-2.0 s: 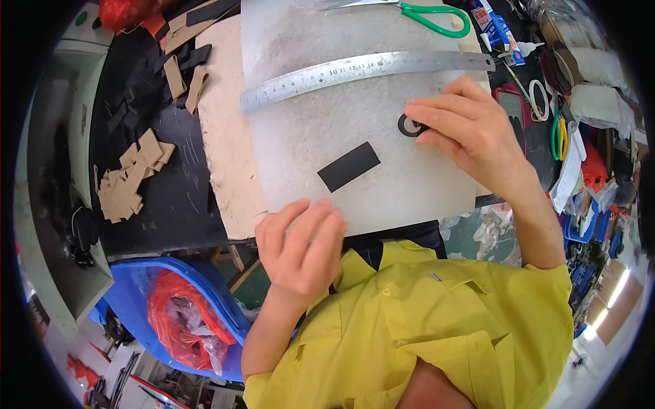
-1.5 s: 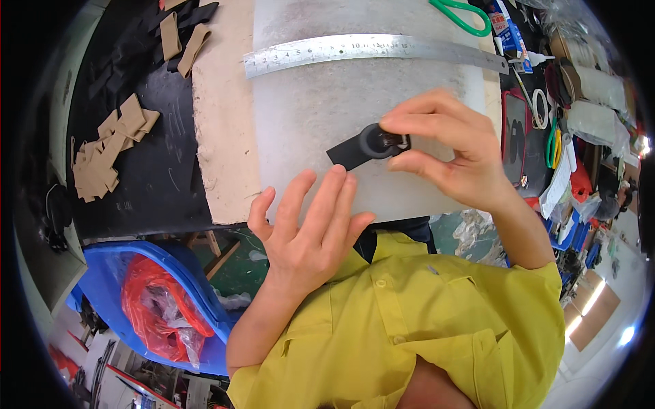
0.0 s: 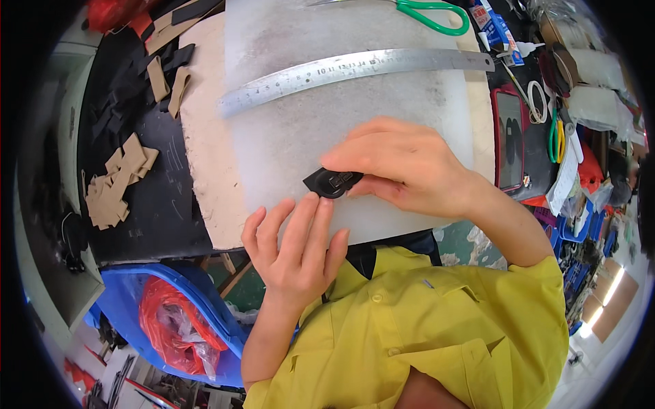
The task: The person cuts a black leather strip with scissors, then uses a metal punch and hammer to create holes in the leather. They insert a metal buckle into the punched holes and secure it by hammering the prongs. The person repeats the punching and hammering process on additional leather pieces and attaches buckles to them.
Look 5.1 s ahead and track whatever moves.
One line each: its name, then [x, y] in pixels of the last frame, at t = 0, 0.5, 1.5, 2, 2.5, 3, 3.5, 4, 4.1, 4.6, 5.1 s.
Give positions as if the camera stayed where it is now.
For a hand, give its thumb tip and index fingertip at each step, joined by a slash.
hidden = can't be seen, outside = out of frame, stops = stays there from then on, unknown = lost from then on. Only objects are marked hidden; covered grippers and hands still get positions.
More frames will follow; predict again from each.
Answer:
black oval metal buckle: [337, 180] [337, 178] [329, 179] [340, 174] [331, 177] [340, 176] [354, 170] [362, 163] [364, 164] [360, 198] [376, 207]
black leather strip: [325, 181] [325, 181] [341, 169] [347, 166] [332, 177] stops
left hand: [336, 229]/[322, 202] [329, 222]/[319, 199] [317, 203]/[319, 183] [323, 202]/[324, 185] [330, 200]/[328, 186] [326, 227]/[315, 209] [336, 224]/[325, 202] [339, 225]/[326, 204] [340, 226]/[327, 204] [325, 217]/[312, 204] [360, 240]/[335, 223]
right hand: [358, 184]/[333, 163] [359, 184]/[335, 155] [389, 195]/[377, 174] [393, 193]/[375, 171] [352, 197]/[337, 166] [358, 188]/[339, 160] [371, 179]/[347, 152] [376, 178]/[356, 146] [377, 178]/[357, 146] [381, 216]/[356, 167] [392, 230]/[354, 186]

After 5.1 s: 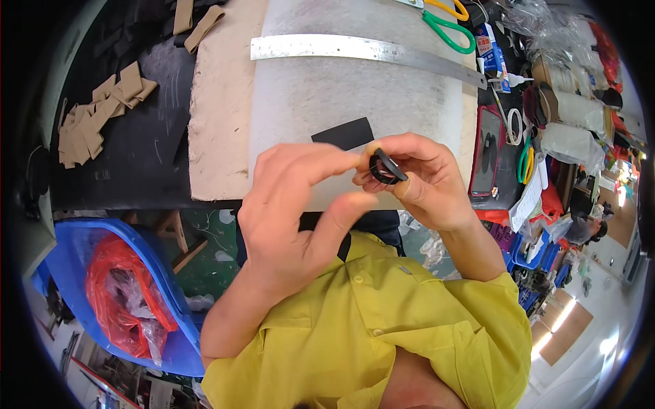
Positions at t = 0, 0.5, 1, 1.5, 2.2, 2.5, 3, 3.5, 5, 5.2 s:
black oval metal buckle: [387, 167] [381, 189] [398, 166] [395, 185] [393, 194] [390, 193] [399, 143] [360, 138] [346, 140] [351, 141]
left hand: [371, 193]/[354, 169] [373, 203]/[362, 185] [349, 198]/[347, 184] [361, 196]/[357, 187] [362, 200]/[358, 171] [357, 197]/[359, 177] [319, 183]/[317, 167] [336, 192]/[326, 169] [322, 187]/[317, 164] [323, 187]/[320, 163]
right hand: [400, 190]/[367, 146] [394, 204]/[360, 163] [418, 185]/[371, 143] [405, 216]/[383, 147] [393, 216]/[385, 159] [393, 215]/[382, 158] [392, 161]/[397, 118] [373, 149]/[358, 121] [362, 155]/[356, 119] [363, 155]/[357, 120]

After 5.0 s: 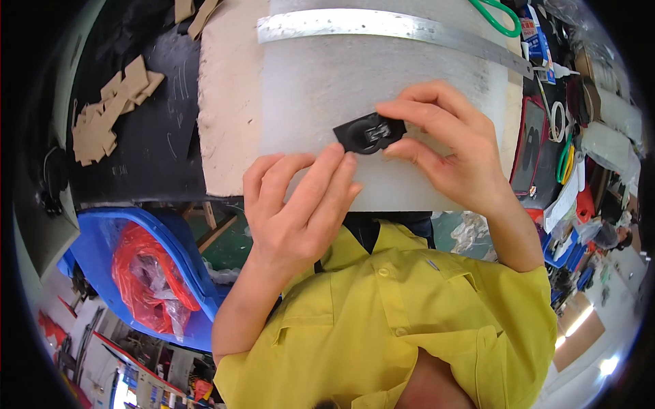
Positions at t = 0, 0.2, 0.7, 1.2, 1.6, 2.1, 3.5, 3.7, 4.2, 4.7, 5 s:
black oval metal buckle: [375, 133] [378, 134] [375, 134] [373, 135] [374, 133] [373, 135] [371, 134] [371, 134] [371, 138] [434, 9] [416, 3]
left hand: [347, 183]/[342, 159] [349, 182]/[344, 158] [356, 159]/[349, 123] [358, 159]/[344, 132] [345, 181]/[343, 158] [342, 180]/[342, 159] [354, 157]/[339, 124] [354, 157]/[340, 124] [354, 162]/[346, 127] [312, 167]/[303, 149] [337, 171]/[326, 144]
right hand: [393, 149]/[386, 109] [394, 148]/[387, 110] [393, 150]/[389, 113] [386, 153]/[384, 112] [387, 153]/[386, 112] [388, 153]/[388, 115] [389, 151]/[389, 114] [390, 151]/[390, 113] [395, 157]/[390, 119] [448, 36]/[446, 2] [443, 28]/[449, 0]

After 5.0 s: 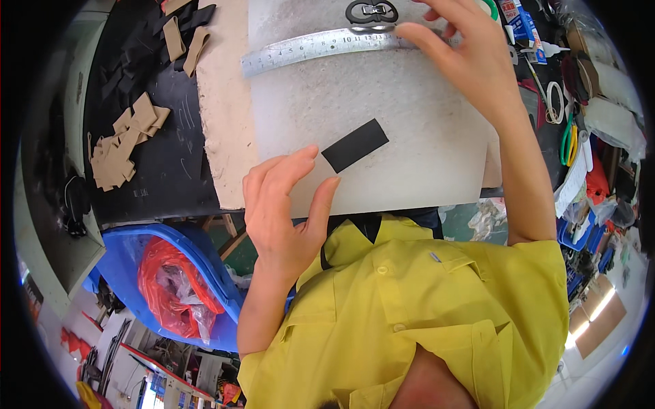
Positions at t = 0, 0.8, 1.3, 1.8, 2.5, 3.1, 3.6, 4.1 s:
black leather strip: [355, 145] [375, 143] [367, 137] [359, 119] stops
left hand: [329, 179]/[311, 160] [320, 171]/[301, 142] [348, 130]/[345, 117] [308, 119]/[306, 102] [315, 58]/[322, 38] [357, 5]/outside [348, 7]/outside [310, 29]/[326, 12]
right hand: [407, 32]/[409, 2] [383, 130]/[379, 125] [417, 144]/[411, 135] [582, 31]/[587, 42] unknown

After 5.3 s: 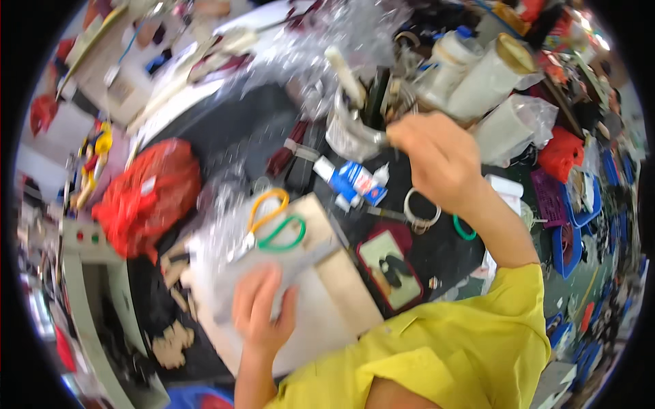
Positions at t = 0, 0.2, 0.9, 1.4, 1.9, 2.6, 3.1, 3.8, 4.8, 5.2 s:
black oval metal buckle: [245, 285] [245, 285] [245, 285] [245, 285] [245, 285] [245, 285] [245, 285] [268, 332] [250, 292] [243, 289]
clear plastic cup of tools: [358, 125] [315, 284] [288, 350] [217, 367] [114, 306] [121, 323] stops
tape-wrapped metal punch: hidden hidden [294, 359] [309, 299] [332, 291] [277, 350] [253, 383] [285, 369] stops
left hand: [279, 294]/[258, 276] [348, 302]/[270, 265] [317, 364]/[248, 344] [235, 374]/[187, 369] [123, 302]/[114, 315] [240, 370]/[233, 360] [263, 372]/[256, 368] [275, 354]/[269, 346] stops
right hand: [419, 129]/[408, 113] [356, 322]/[338, 320] [298, 348]/[286, 339] [305, 283]/[297, 270] [335, 275]/[330, 265] [278, 333]/[274, 326] [268, 299]/[253, 296] [285, 335]/[265, 321] [261, 289]/[251, 281] [276, 333]/[268, 330]

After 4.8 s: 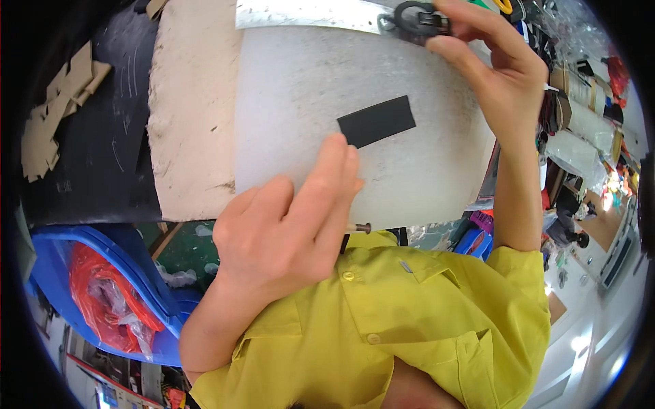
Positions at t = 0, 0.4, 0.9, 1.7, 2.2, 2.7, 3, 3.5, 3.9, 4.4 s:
black oval metal buckle: [422, 20] [409, 5] stops
black leather strip: [377, 122] [367, 130] [404, 180] [400, 158] [389, 158] [386, 157] [384, 157] [387, 154] [379, 154] [391, 152]
tape-wrapped metal punch: [356, 228] [350, 224] [298, 172] [386, 222] [377, 222] [374, 219] [376, 218] [369, 224] [371, 227] [375, 219]
left hand: [325, 183]/[335, 156] [327, 177]/[335, 153] [384, 174]/[377, 139] [386, 185]/[394, 167] [372, 184]/[390, 165] [371, 181]/[388, 162] [369, 180]/[385, 162] [354, 193]/[377, 166] [351, 199]/[376, 167] [344, 198]/[383, 173]
right hand: [437, 35]/[445, 12] [378, 132]/[384, 116] [436, 176]/[431, 154] [429, 166]/[435, 155] [421, 191]/[428, 174] [420, 202]/[428, 179] [420, 195]/[424, 177] [419, 193]/[423, 169] [428, 197]/[431, 172] [411, 201]/[413, 183]

